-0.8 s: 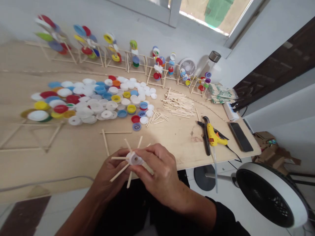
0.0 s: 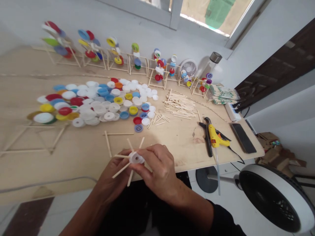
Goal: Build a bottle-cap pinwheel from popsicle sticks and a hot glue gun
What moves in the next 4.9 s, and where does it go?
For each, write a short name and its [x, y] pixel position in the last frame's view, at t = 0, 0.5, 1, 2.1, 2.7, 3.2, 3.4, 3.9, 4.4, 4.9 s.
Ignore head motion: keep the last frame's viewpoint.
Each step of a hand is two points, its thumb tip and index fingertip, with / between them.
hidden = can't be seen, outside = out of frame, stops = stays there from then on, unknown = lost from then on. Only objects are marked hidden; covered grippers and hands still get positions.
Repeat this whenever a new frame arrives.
stick-spoked wheel with white cap hub: [135, 158] [133, 157] [133, 155] [137, 153] [143, 157] [144, 155] [145, 155] [144, 154] [142, 152] [133, 150]
left hand: [135, 160]/[135, 154] [135, 160]/[134, 155] [137, 158]/[131, 160] [135, 154]/[137, 149] [140, 152]/[143, 149] [143, 163]/[141, 153] [145, 163]/[141, 157] [144, 161]/[141, 157] [143, 160]/[136, 152] [133, 151]/[129, 148]
right hand: [130, 162]/[133, 154] [128, 162]/[133, 154] [124, 162]/[131, 151] [154, 149]/[151, 146] [141, 159]/[145, 155] [144, 159]/[149, 155] [143, 161]/[149, 155] [142, 159]/[147, 155] [149, 151]/[149, 152] [204, 131]/[203, 133]

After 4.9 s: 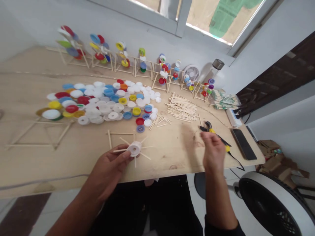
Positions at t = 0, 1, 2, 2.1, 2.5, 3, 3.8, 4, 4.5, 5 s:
stick-spoked wheel with white cap hub: [134, 149] [125, 145] [111, 150] [123, 150] [151, 144] [154, 141] stops
white bottle cap: [148, 123] [148, 123] [148, 123] [148, 123] [148, 123] [148, 123] [150, 117] stops
small bunch of short wooden sticks: [161, 121] [161, 121] [161, 121] [161, 121] [161, 121] [161, 121] [157, 121] [156, 120] [155, 120] [159, 118]
left hand: [135, 151]/[131, 147] [126, 149]/[125, 146] [111, 153]/[109, 152] [122, 153]/[119, 152] [126, 148]/[124, 143] [131, 135]/[134, 135] [143, 122]/[143, 124] [143, 119]/[143, 120] [125, 127]/[127, 127] [134, 146]/[135, 148]
right hand: [205, 134]/[204, 137] [150, 161]/[150, 165] [126, 155]/[129, 147] [128, 155]/[132, 148] [151, 144]/[152, 144] [162, 135]/[162, 134] [157, 123]/[154, 117] [156, 121]/[154, 116] [156, 120]/[156, 119] [166, 126]/[165, 126]

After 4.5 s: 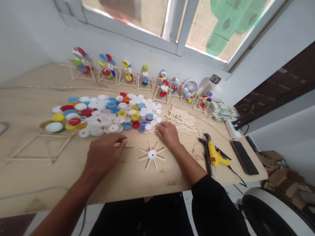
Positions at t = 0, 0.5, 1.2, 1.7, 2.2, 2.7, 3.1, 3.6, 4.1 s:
stick-spoked wheel with white cap hub: [152, 155] [152, 155] [149, 156] [152, 162] [148, 169] [143, 164] [140, 160] [140, 159] [137, 155]
yellow hot glue gun: [215, 155] [215, 155] [215, 155] [215, 155] [215, 155] [215, 155] [214, 154] [213, 152] [226, 147]
left hand: [125, 141]/[127, 140] [132, 161]/[133, 162] [136, 160]/[138, 163] [138, 168]/[138, 163] [146, 177]/[142, 169] [142, 169]/[138, 162] [141, 162]/[138, 158] [143, 160]/[138, 153] [140, 157]/[131, 148]
right hand: [156, 132]/[156, 131] [165, 138]/[164, 139] [169, 148]/[168, 143] [151, 167]/[154, 159] [145, 179]/[150, 166] [157, 166]/[157, 154] [224, 163]/[218, 153] [221, 161]/[216, 151] [219, 155]/[217, 150]

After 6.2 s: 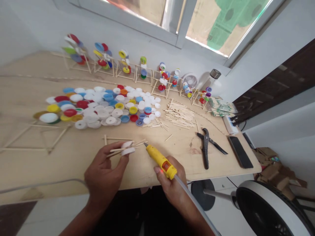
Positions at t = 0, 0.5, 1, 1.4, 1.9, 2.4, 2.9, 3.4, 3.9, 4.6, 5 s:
stick-spoked wheel with white cap hub: [127, 148] [127, 148] [126, 147] [126, 146] [129, 148] [130, 146] [126, 145] [108, 138] [119, 141] [118, 142] [124, 146]
yellow hot glue gun: [160, 161] [160, 160] [159, 162] [192, 152] [212, 145] [209, 147] stops
white bottle cap: [147, 121] [147, 121] [147, 121] [147, 121] [147, 121] [147, 121] [147, 121] [147, 121] [146, 121] [149, 129] [148, 139]
right hand: [156, 168]/[163, 175] [156, 166]/[163, 174] [156, 167]/[163, 175] [185, 157]/[186, 157] [214, 150]/[211, 145] [214, 154]/[210, 144] [175, 139]/[172, 135] [147, 123]/[149, 120] [145, 123]/[147, 119] [148, 133]/[145, 127] [146, 143]/[141, 136]

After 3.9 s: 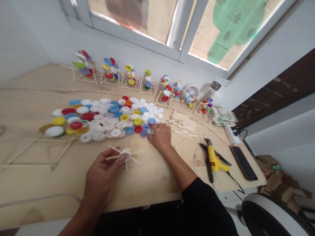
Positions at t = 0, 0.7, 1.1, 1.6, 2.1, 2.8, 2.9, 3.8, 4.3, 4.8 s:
stick-spoked wheel with white cap hub: [125, 155] [125, 156] [132, 161] [136, 164] [135, 164] [136, 164] [136, 164] [134, 164] [133, 164] [136, 166]
white bottle cap: [151, 132] [154, 142] [155, 152] [153, 157] [153, 161] [154, 162] [153, 162] [151, 160] [150, 160] [151, 164]
left hand: [128, 153]/[119, 151] [130, 157]/[122, 157] [136, 163]/[127, 162] [141, 167]/[133, 163] stops
right hand: [149, 135]/[151, 130] [154, 145]/[151, 140] [153, 157]/[148, 150] [152, 160]/[147, 155] [151, 166]/[146, 159] [152, 166]/[147, 160] [152, 166]/[147, 160] [156, 163]/[151, 151] [155, 166]/[154, 155] [148, 164]/[148, 165]

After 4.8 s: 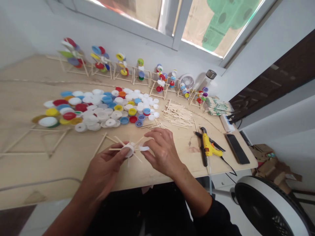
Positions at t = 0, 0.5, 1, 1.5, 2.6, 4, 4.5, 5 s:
stick-spoked wheel with white cap hub: [129, 150] [130, 150] [127, 150] [133, 154] [122, 150] [117, 150] [118, 150] [119, 148]
white bottle cap: [144, 149] [145, 149] [142, 147] [148, 156] [136, 154] [132, 153] [132, 154] [133, 151]
yellow bottle cap: [132, 111] [132, 111] [132, 111] [132, 111] [132, 111] [138, 114] [138, 121] [153, 133]
left hand: [131, 149]/[128, 145] [131, 149]/[128, 146] [130, 147]/[127, 146] [137, 156]/[133, 149] [123, 154]/[119, 154] [116, 151]/[115, 154] [118, 152]/[116, 154] [120, 150]/[116, 151]
right hand: [141, 149]/[141, 150] [142, 150]/[142, 153] [141, 153]/[142, 145] [144, 152]/[143, 144] [141, 129]/[139, 125] [135, 117]/[138, 113] [136, 125]/[138, 121] [151, 138]/[148, 130]

